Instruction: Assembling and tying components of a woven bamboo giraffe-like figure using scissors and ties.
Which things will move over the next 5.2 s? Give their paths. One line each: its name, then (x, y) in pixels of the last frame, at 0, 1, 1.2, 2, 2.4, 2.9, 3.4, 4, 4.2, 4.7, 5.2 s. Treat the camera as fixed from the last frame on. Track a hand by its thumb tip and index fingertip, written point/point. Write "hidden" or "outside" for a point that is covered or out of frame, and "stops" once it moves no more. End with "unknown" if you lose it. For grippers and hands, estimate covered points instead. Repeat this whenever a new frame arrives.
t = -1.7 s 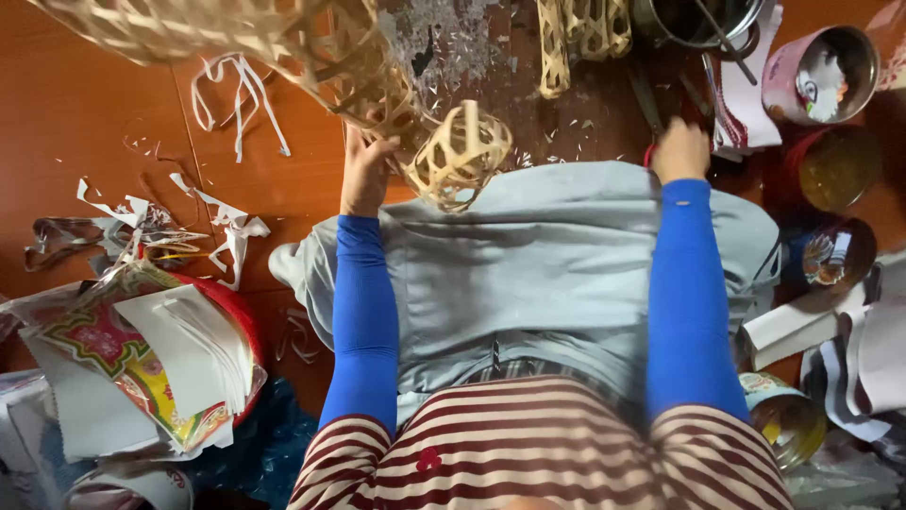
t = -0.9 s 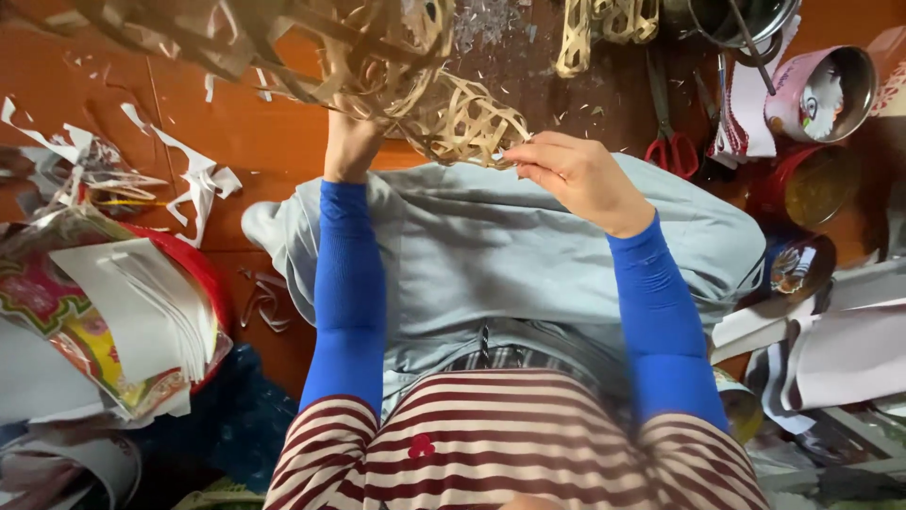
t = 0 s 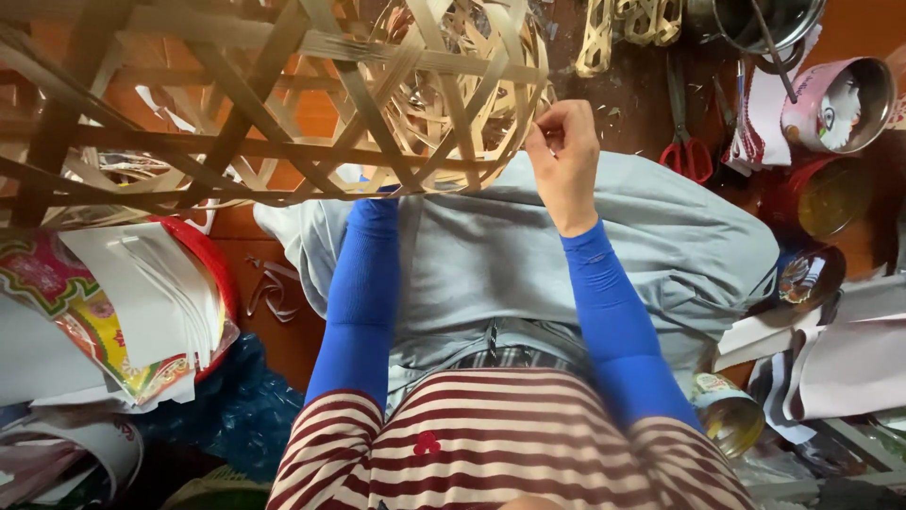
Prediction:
woven bamboo animal figure: (297, 106) (289, 80) (298, 63) (271, 40) (271, 76) (269, 61) (243, 11) (452, 20) (466, 79) (605, 102) (184, 109)
red-handled scissors: (682, 136) (682, 136) (727, 146) (717, 240) (652, 232) (632, 168) (751, 173) (730, 197) stops
left hand: (413, 99)/(386, 50) (353, 168)/(314, 108) (354, 150)/(313, 82) (442, 126)/(393, 55) (449, 153)/(390, 61) (446, 129)/(398, 63) (433, 117)/(389, 54) (438, 152)/(386, 92) (384, 165)/(389, 120) (492, 125)/(406, 12) (279, 89)/(203, 51)
right hand: (527, 124)/(542, 127) (669, 139)/(674, 139) (703, 168)/(716, 163) (679, 235)/(702, 210) (614, 252)/(647, 202) (619, 192)/(644, 174) (766, 197)/(766, 173) (492, 221)/(464, 169) (478, 269)/(475, 197) (678, 227)/(627, 83) (499, 198)/(486, 164)

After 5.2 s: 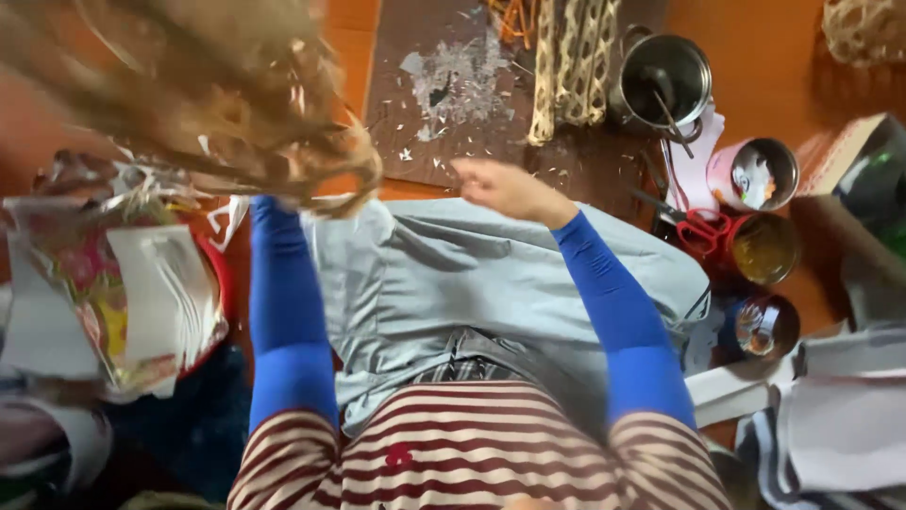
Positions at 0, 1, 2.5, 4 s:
woven bamboo animal figure: (191, 99) (180, 85) (180, 85) (174, 139)
brown work board: (503, 99) (536, 74) (581, 88) (634, 118)
left hand: (277, 91)/(215, 57) (397, 105)/(379, 73) (446, 127)/(441, 84) (257, 205)/(228, 197)
right hand: (465, 193)/(455, 168) (669, 196)/(669, 200) (645, 218)/(654, 213) (607, 200)/(614, 191)

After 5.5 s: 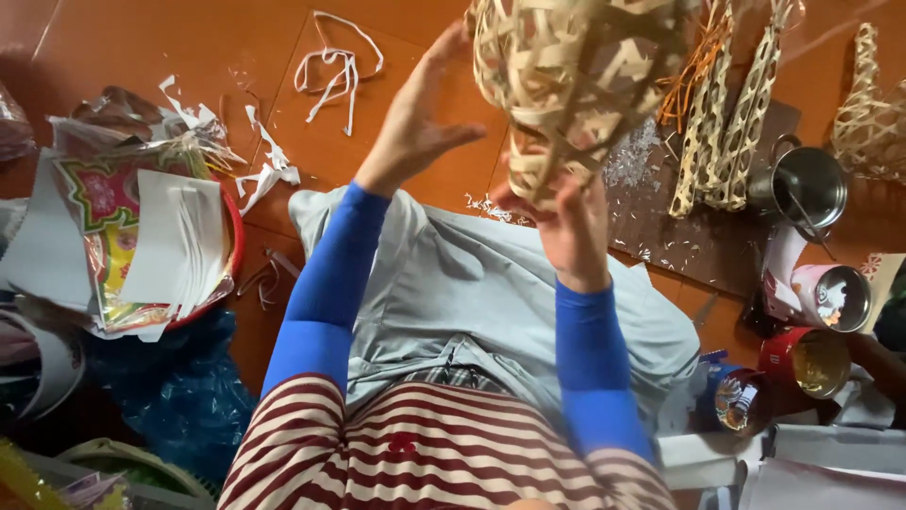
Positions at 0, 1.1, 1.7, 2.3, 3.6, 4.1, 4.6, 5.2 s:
woven bamboo animal figure: (573, 78) (405, 71) (412, 108) (426, 66) (520, 59) (534, 72) (528, 86) (402, 82)
narrow woven bamboo leg tube: (697, 135) (697, 135) (697, 135) (697, 135) (891, 277) (814, 223) (775, 201) (685, 173)
left hand: (489, 133)/(455, 33) (473, 137)/(427, 92) (364, 202)/(324, 155) (346, 213)/(323, 184) (382, 172)/(326, 143) (377, 188)/(339, 152) (389, 146)/(321, 126) (339, 109)/(354, 120)
right hand: (571, 189)/(536, 141) (427, 218)/(427, 149) (544, 157)/(575, 129) (610, 147)/(632, 127) (776, 340)/(809, 310) (825, 198)/(855, 170) (844, 140)/(808, 146) (749, 223)/(736, 199)

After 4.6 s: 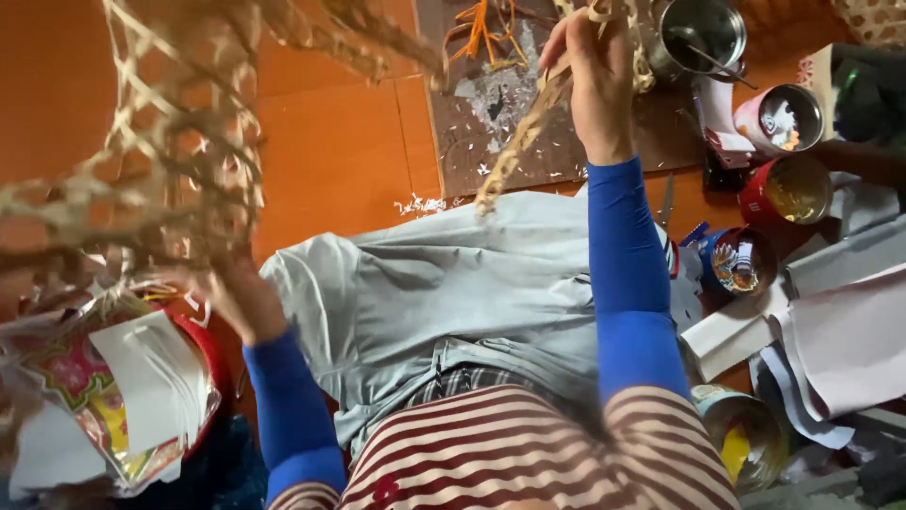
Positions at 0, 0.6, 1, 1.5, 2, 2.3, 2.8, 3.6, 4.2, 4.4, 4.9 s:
woven bamboo animal figure: (177, 142) (191, 171) (169, 206) stops
narrow woven bamboo leg tube: (545, 106) (482, 118) (438, 189) (386, 203) (385, 221) (392, 213) (390, 209) (377, 243) (394, 222) (397, 221) (401, 218)
left hand: (209, 237)/(139, 251) (187, 217)/(215, 217) (211, 211)/(206, 206) (390, 224)/(377, 174) (394, 220)/(390, 197) (390, 218)/(385, 196) (386, 217)/(380, 196) (389, 227)/(385, 197) (399, 227)/(390, 206) stops
right hand: (578, 20)/(563, 38) (576, 128)/(556, 112) (480, 174)/(463, 172) (416, 213)/(404, 211) (405, 214)/(409, 208) (402, 223)/(408, 214) (397, 236)/(405, 218) (422, 256)/(426, 246) (405, 230)/(409, 234) stops

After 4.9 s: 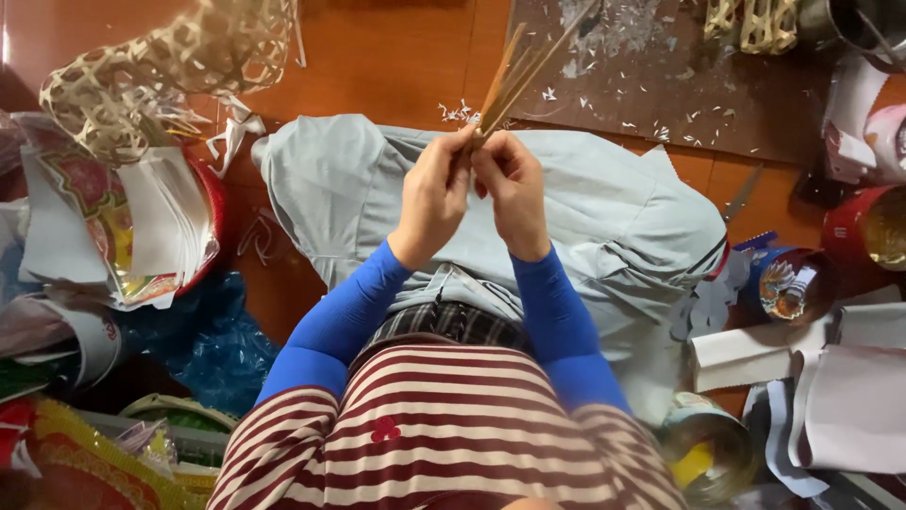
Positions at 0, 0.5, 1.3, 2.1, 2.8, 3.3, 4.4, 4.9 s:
narrow woven bamboo leg tube: (471, 144) (475, 145) (482, 146) (484, 145) (492, 150) (472, 163) (476, 194) (471, 191)
left hand: (464, 159)/(469, 126) (464, 161)/(471, 132) (482, 144)/(475, 130) (477, 147)/(475, 130) (489, 152)/(490, 132) (488, 144)/(480, 126) (502, 147)/(494, 134) (512, 131)/(536, 137)
right hand: (477, 154)/(479, 161) (477, 151)/(476, 154) (484, 147)/(489, 153) (488, 143)/(494, 138) (503, 140)/(513, 143) (490, 158)/(501, 139) (501, 160)/(498, 149) (494, 160)/(487, 139)

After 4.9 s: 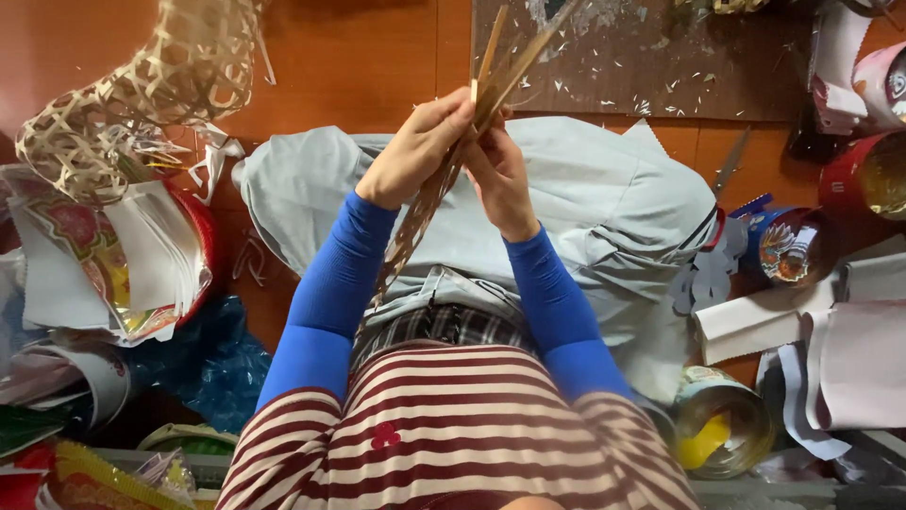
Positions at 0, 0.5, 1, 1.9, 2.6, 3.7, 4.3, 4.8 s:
narrow woven bamboo leg tube: (446, 177) (445, 172) (448, 182) (447, 193) (434, 182) (421, 174) (468, 155) (454, 209)
left hand: (474, 109)/(501, 113) (464, 104)/(464, 96) (463, 101)/(458, 103) (467, 89)/(468, 94) (490, 62)/(484, 74) (494, 120)/(494, 97) (467, 163)/(471, 153) (486, 157)/(498, 179)
right hand: (466, 143)/(457, 123) (460, 145)/(458, 122) (467, 162)/(474, 106) (481, 178)/(483, 107) (457, 152)/(431, 141) (484, 128)/(474, 128) (476, 134)/(479, 141) (495, 155)/(498, 154)

